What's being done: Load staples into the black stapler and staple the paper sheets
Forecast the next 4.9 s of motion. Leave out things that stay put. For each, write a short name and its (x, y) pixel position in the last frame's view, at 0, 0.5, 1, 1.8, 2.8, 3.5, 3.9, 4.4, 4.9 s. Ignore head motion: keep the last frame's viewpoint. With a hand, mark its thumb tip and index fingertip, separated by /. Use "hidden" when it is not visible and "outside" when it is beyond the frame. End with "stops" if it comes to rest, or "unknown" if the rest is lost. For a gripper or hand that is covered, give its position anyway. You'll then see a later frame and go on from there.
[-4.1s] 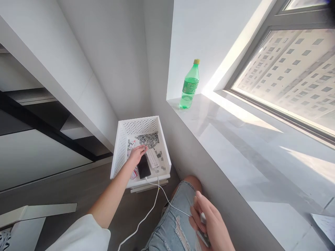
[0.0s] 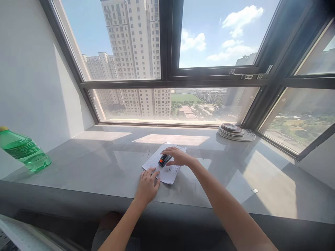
black stapler with orange button: (165, 159) (185, 141) (187, 146) (187, 146) (185, 147) (172, 165) (176, 175) (177, 173) (179, 174)
handwritten paper sheets: (164, 166) (166, 164) (167, 165) (163, 168) (161, 173) (166, 174) (166, 174) (166, 174) (169, 180)
left hand: (158, 178)/(160, 173) (159, 177)/(159, 176) (158, 175)/(164, 170) (165, 176)/(166, 168) (173, 162)/(171, 162) (152, 142)/(153, 146) (152, 143)/(151, 147) (146, 142)/(147, 146) (145, 157)/(145, 163)
right hand: (166, 163)/(165, 155) (187, 142)/(185, 142) (188, 144)/(186, 142) (189, 144)/(185, 142) (185, 147)/(181, 145) (175, 166)/(168, 161) (182, 181)/(172, 176) (182, 178)/(176, 176) (183, 178)/(179, 177)

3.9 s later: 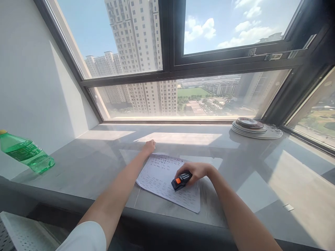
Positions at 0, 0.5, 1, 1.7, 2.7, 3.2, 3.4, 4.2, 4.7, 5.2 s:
black stapler with orange button: (182, 181) (183, 178) (185, 180) (179, 173) (173, 169) (174, 169) (173, 169) (175, 167) stops
handwritten paper sheets: (169, 182) (169, 182) (172, 188) (173, 185) stops
left hand: (154, 142)/(154, 146) (148, 141)/(150, 145) (146, 159)/(146, 165) (158, 151)/(160, 156) (171, 161)/(169, 162) (173, 169)/(173, 160) (171, 176)/(173, 165) (165, 164)/(165, 161) (157, 155)/(161, 154) (159, 153)/(163, 157)
right hand: (188, 188)/(177, 182) (189, 186)/(181, 182) (190, 187)/(185, 183) (184, 181)/(178, 176) (172, 159)/(169, 155) (183, 148)/(183, 149) (185, 148)/(185, 149) (175, 169)/(172, 158) (184, 164)/(175, 162) (177, 174)/(171, 164)

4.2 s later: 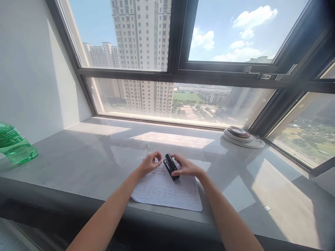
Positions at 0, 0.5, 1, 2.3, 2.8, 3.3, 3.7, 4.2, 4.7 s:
left hand: (162, 163)/(162, 161) (154, 154)/(158, 153) (157, 152)/(161, 156) outside unknown
right hand: (173, 168)/(169, 158) (181, 165)/(172, 162) (174, 173)/(168, 164) outside unknown

